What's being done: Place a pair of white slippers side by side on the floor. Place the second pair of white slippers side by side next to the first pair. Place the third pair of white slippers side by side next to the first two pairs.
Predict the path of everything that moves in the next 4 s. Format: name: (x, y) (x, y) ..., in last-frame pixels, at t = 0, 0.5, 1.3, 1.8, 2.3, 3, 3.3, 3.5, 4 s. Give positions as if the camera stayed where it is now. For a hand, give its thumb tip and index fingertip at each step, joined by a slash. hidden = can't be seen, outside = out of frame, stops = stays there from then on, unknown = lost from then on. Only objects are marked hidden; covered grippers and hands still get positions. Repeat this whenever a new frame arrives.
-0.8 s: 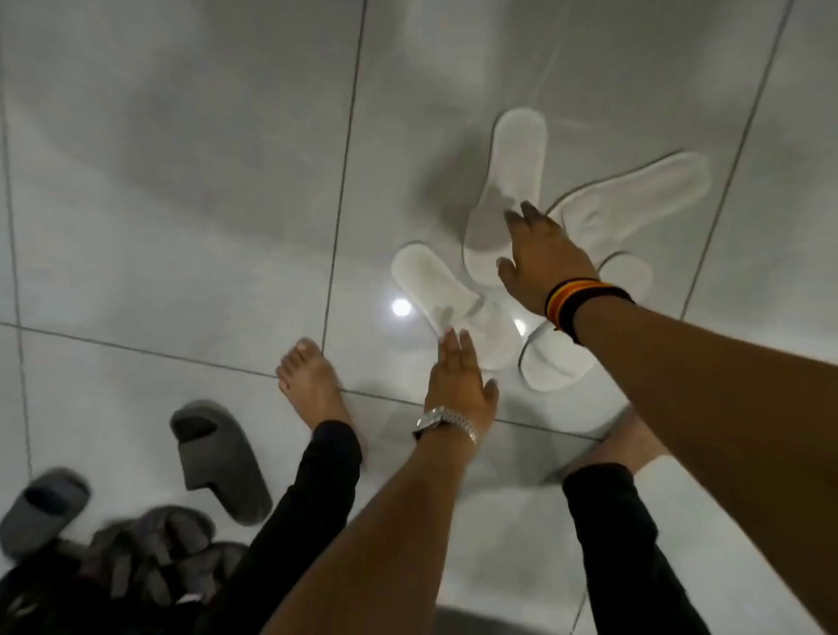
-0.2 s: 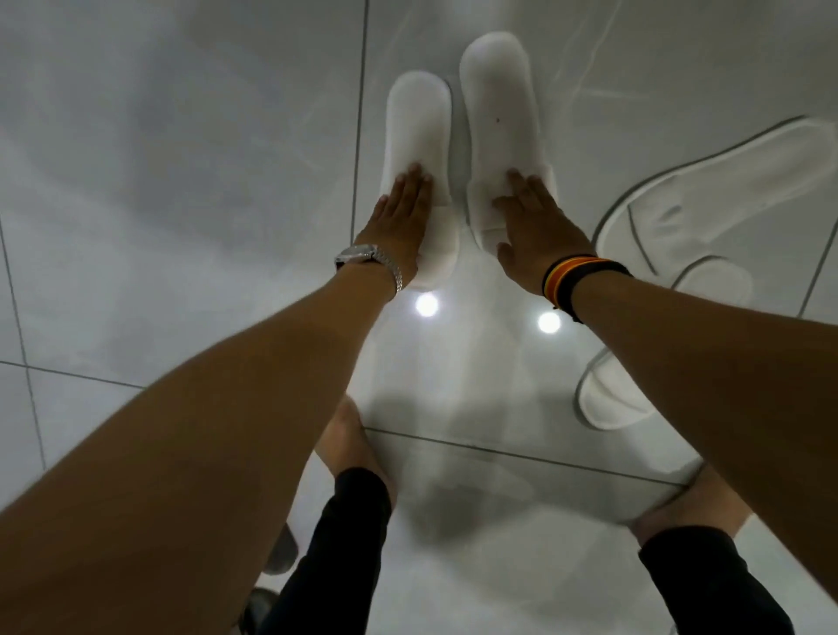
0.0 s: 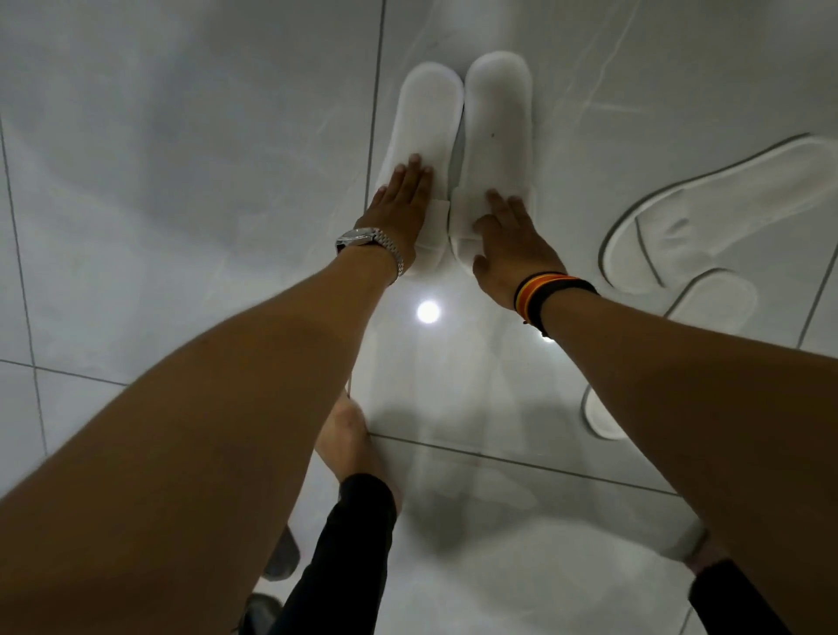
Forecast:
white slipper: (419, 164) (407, 169) (407, 169) (407, 169) (407, 169) (285, 142) (243, 127) (236, 134) (252, 135)
white slipper: (494, 160) (489, 166) (489, 166) (489, 166) (489, 166) (359, 150) (315, 156) (312, 157) (324, 157)
white slipper: (720, 209) (720, 209) (689, 197) (696, 173) (718, 185) stops
white slipper: (674, 347) (674, 347) (786, 249) outside outside stops
left hand: (391, 242)/(425, 166) (486, 315)/(525, 240) (632, 302)/(691, 237) (665, 287)/(705, 221) (580, 255)/(613, 174) (300, 221)/(304, 160) (270, 203)/(269, 137) (268, 208)/(268, 142) (405, 246)/(424, 175)
right hand: (484, 254)/(481, 228) (605, 272)/(615, 222) (778, 324)/(817, 263) (741, 325)/(771, 276) (672, 300)/(690, 243) (374, 259)/(366, 212) (348, 260)/(337, 215) (343, 261)/(334, 214) (500, 272)/(509, 217)

